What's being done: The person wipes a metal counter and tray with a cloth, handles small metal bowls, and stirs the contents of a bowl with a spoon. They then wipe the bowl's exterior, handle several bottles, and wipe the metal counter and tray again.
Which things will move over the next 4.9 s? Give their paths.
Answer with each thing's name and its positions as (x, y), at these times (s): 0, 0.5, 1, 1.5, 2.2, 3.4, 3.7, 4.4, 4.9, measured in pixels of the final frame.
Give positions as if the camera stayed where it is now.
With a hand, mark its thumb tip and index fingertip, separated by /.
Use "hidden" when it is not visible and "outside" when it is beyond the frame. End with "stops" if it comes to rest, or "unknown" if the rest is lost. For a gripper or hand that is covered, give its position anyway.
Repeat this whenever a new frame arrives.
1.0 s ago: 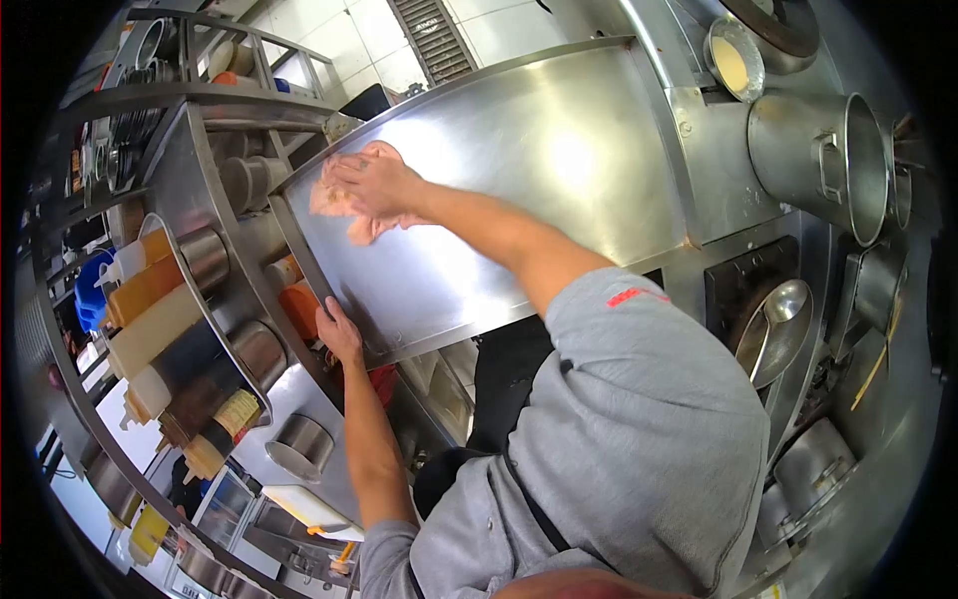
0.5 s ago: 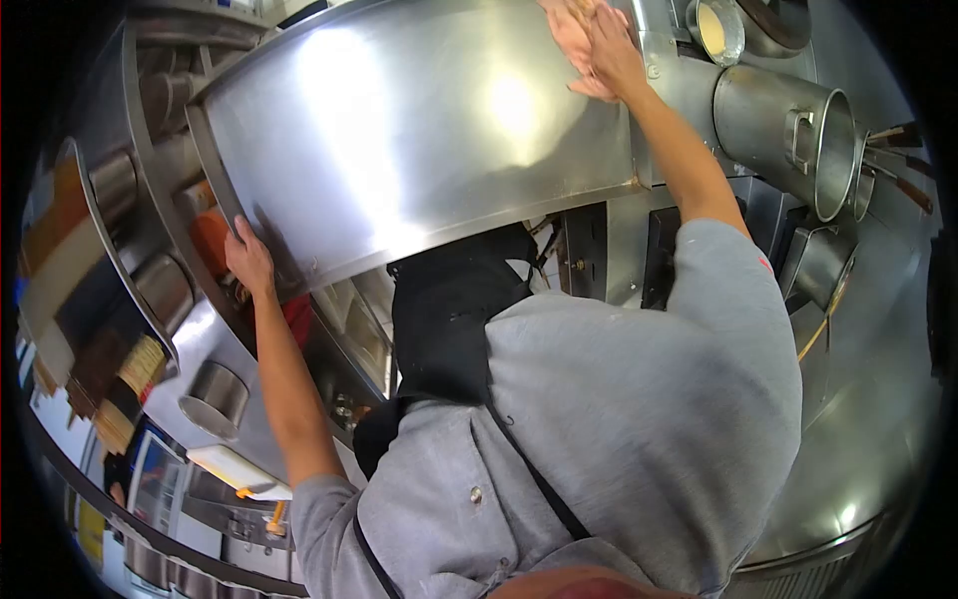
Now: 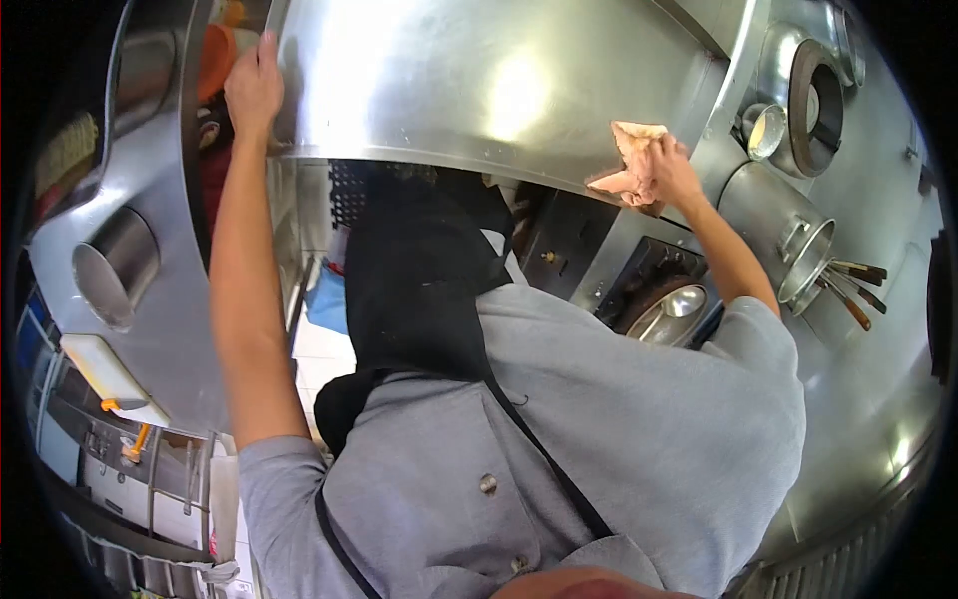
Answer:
peach cleaning cloth: (633, 162) (529, 145) (304, 129) (450, 44) (313, 138) (511, 132) (484, 93) (368, 93) (291, 117)
left hand: (269, 32)/(268, 50) (250, 33)/(257, 42) (199, 213)/(206, 192) (189, 342)/(180, 343) (191, 323)/(186, 331) stops
right hand: (646, 177)/(648, 145) (535, 160)/(529, 138) (293, 134)/(292, 105) (445, 30)/outside (295, 134)/(258, 128) (521, 107)/(516, 96) (455, 86)/(467, 45) (405, 109)/(380, 86) (310, 121)/(272, 97)

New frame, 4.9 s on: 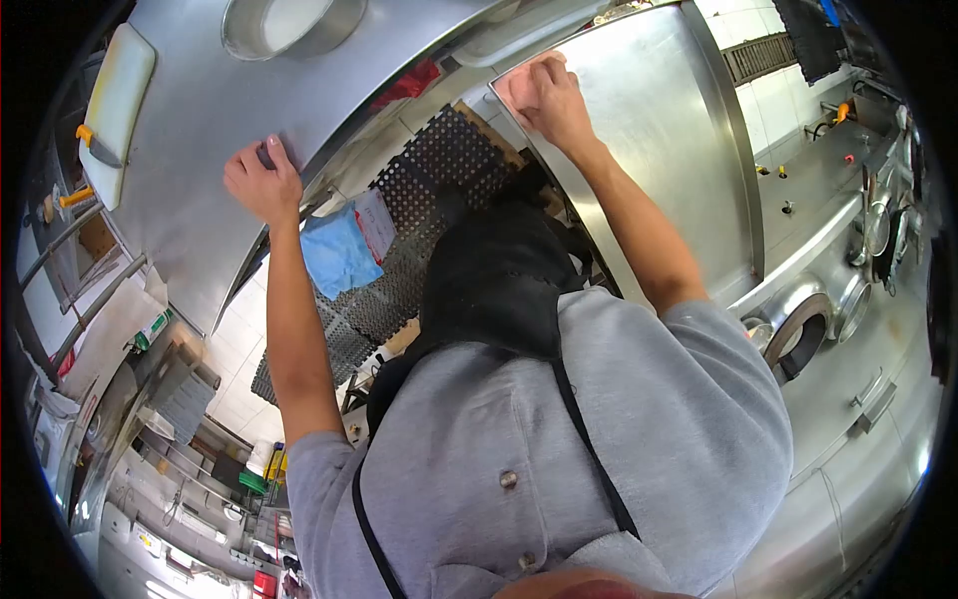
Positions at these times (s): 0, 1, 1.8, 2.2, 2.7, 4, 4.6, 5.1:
peach cleaning cloth: (527, 90) (514, 228) (536, 105) (648, 135) (710, 149) (711, 268) (695, 47) (522, 95)
right hand: (531, 105)/(536, 65) (525, 257)/(513, 237) (539, 110)/(542, 111) (665, 149)/(663, 152) (713, 143)/(727, 147) (726, 262)/(733, 259) (680, 48)/(695, 42) (529, 112)/(518, 101)

